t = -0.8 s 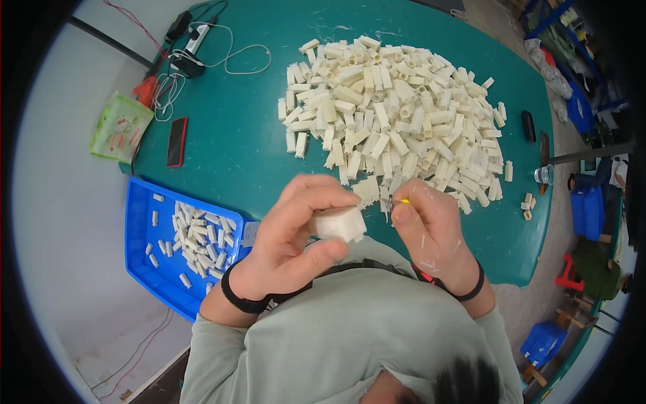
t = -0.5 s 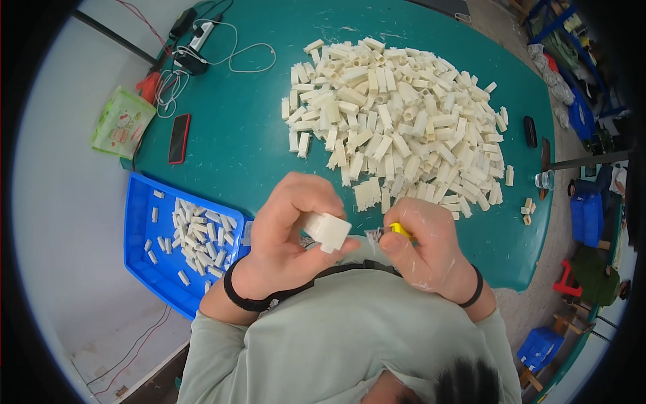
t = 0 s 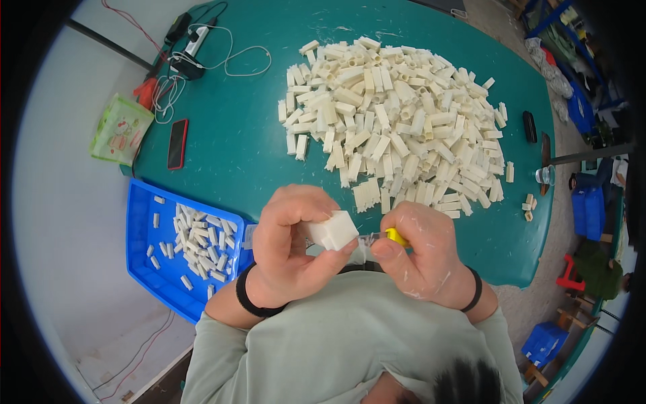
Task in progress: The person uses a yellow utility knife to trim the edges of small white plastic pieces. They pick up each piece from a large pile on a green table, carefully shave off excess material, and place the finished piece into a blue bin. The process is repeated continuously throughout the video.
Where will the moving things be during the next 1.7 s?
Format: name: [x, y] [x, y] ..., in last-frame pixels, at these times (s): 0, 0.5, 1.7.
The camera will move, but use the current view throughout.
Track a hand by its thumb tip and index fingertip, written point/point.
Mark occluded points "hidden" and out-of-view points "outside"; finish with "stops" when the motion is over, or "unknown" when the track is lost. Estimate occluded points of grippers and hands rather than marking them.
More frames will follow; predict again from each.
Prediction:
small white plastic piece: [332, 230] [337, 237] [374, 291]
yellow utility knife: [396, 237] [395, 237] [405, 204]
left hand: [350, 244]/[324, 213] [351, 247]/[328, 224] [369, 280]/[369, 263]
right hand: [363, 247]/[392, 239] [363, 247]/[396, 239] [377, 213]/[405, 217]

